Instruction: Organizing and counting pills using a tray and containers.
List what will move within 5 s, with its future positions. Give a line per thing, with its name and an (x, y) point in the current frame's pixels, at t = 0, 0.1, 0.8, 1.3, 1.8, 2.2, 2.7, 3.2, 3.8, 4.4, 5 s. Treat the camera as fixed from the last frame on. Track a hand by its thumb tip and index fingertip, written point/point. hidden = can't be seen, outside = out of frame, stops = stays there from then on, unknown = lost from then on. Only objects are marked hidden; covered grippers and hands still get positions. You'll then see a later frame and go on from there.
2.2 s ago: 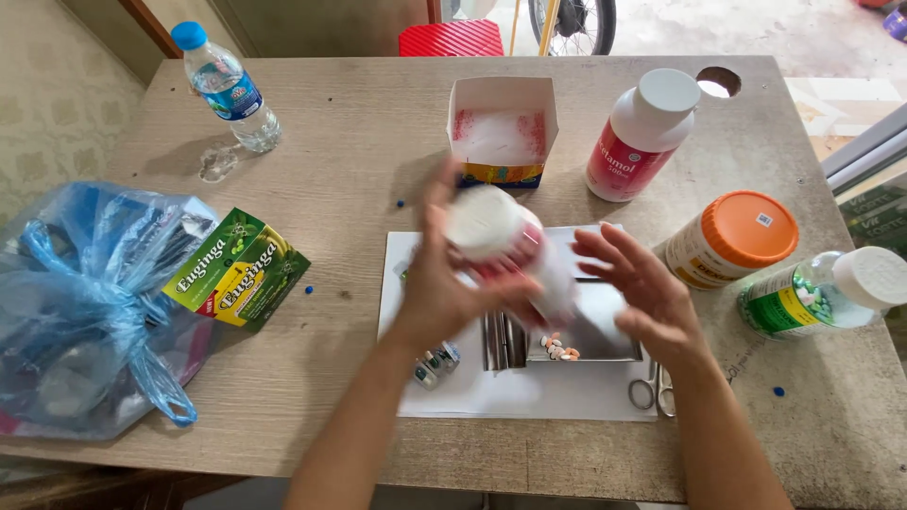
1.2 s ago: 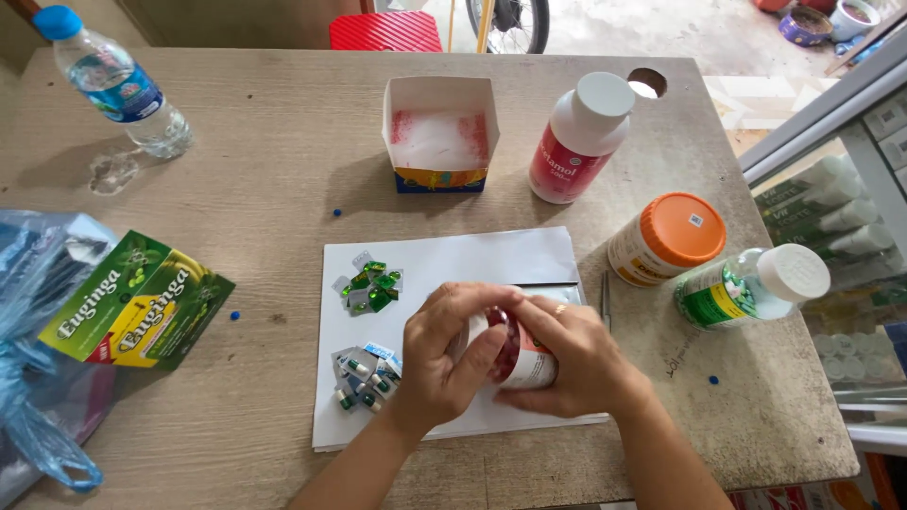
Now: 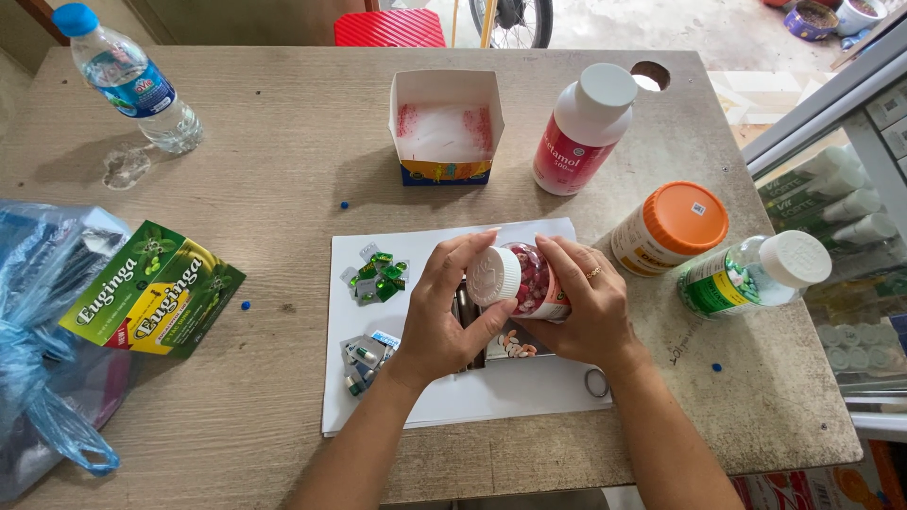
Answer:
clear bottle of red and pink capsules: (533, 280) (533, 280) (530, 278) (532, 274) (538, 275) (539, 274) (534, 274) (537, 273) (538, 265) (551, 258) (541, 261)
white bottle cap: (493, 276) (493, 275) (492, 271) (494, 269) (504, 267) (505, 266) (496, 267) (501, 266) (469, 257) (454, 253) hidden
left hand: (512, 305)/(490, 236) (512, 305)/(490, 235) (515, 303)/(494, 231) (516, 304)/(496, 230) (514, 302)/(507, 237) (515, 297)/(507, 234) (513, 298)/(498, 232) (513, 297)/(511, 243) (493, 273)/(468, 240) (475, 268)/(446, 235) (517, 264)/(515, 242)
right hand: (508, 312)/(541, 239) (507, 312)/(540, 239) (506, 309)/(542, 236) (507, 306)/(542, 235) (511, 305)/(548, 234) (512, 305)/(546, 233) (510, 303)/(544, 234) (510, 300)/(546, 233) (529, 283)/(548, 231) (537, 264)/(572, 226) (530, 273)/(557, 226)

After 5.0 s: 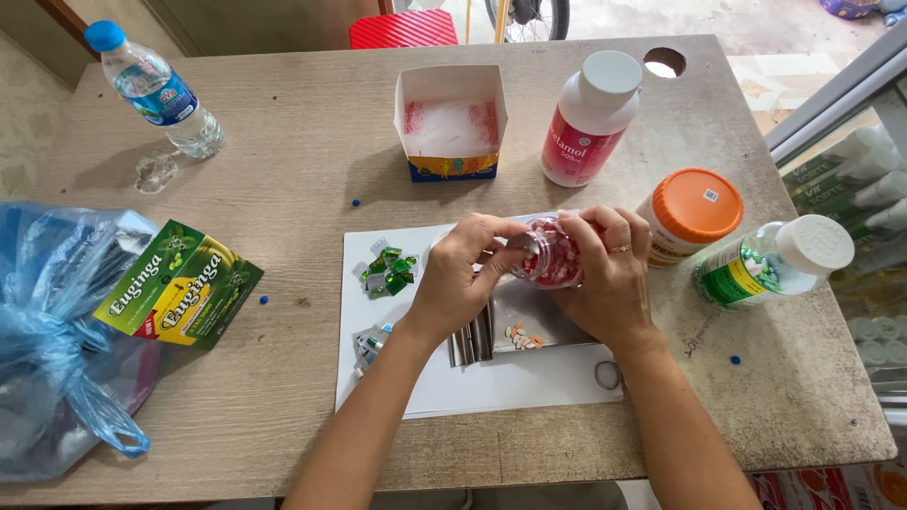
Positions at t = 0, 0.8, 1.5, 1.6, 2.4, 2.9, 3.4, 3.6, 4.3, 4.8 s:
left hand: (524, 256)/(522, 234) (490, 274)/(475, 251) (482, 314)/(487, 269) (480, 314)/(487, 266) (469, 293)/(481, 263) (466, 293)/(481, 265) (464, 293)/(479, 265) (465, 293)/(477, 279) (466, 332)/(476, 322) (469, 330)/(468, 328)
right hand: (540, 266)/(564, 217) (549, 263)/(561, 224) (547, 264)/(535, 238) (546, 264)/(535, 237) (550, 267)/(533, 237) (546, 264)/(537, 232) (542, 267)/(544, 229) (546, 262)/(576, 215) stops

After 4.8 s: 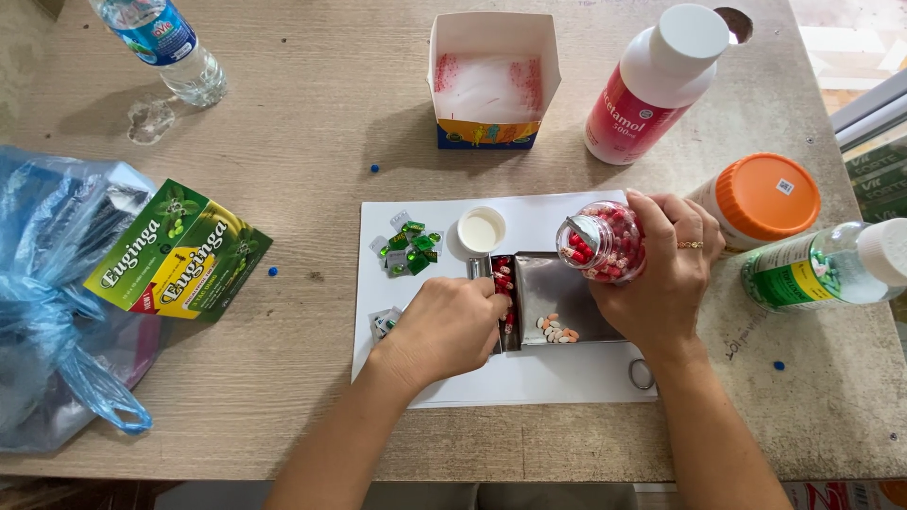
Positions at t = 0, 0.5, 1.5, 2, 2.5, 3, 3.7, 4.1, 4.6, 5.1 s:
clear bottle of red and pink capsules: (604, 241) (602, 241) (602, 240) (601, 240) (597, 242) (581, 256) (583, 253) (573, 261) stops
left hand: (491, 320)/(490, 317) (481, 306)/(493, 291) (486, 317)/(499, 304) (486, 305)/(499, 279) (487, 297)/(501, 269) (538, 296)/(534, 272) (527, 303)/(535, 269) (537, 300)/(539, 284) (531, 292)/(525, 280) (543, 305)/(522, 291)
right hand: (583, 250)/(631, 198) (582, 247)/(632, 197) (585, 248)/(632, 196) (582, 248)/(630, 196) (576, 251)/(625, 199) (566, 260)/(591, 213) (576, 258)/(592, 211) (564, 271)/(576, 222) stops

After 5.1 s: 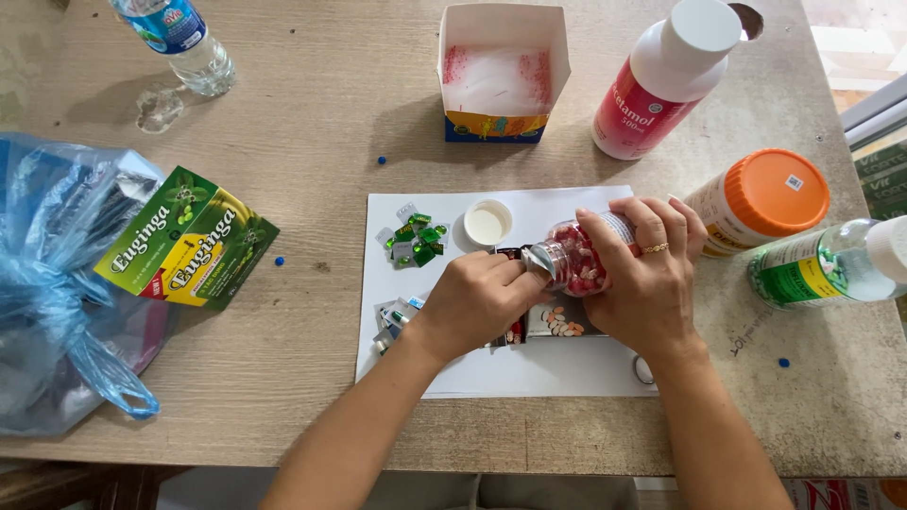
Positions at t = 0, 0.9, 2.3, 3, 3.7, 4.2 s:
clear bottle of red and pink capsules: (580, 255) (588, 250) (597, 245) (595, 273) (610, 255) (611, 241)
white bottle cap: (488, 222) (488, 222) (486, 224) (522, 236) (581, 258) (576, 237)
left hand: (550, 298)/(529, 284) (532, 284)/(534, 262) (488, 251)/(483, 240) (598, 245)/(643, 230) (585, 303)/(602, 224) (595, 233)/(569, 208)
right hand: (568, 265)/(581, 216) (578, 259)/(591, 211) (574, 262)/(616, 203) (573, 290)/(606, 230) (587, 276)/(623, 208) (600, 256)/(620, 204)

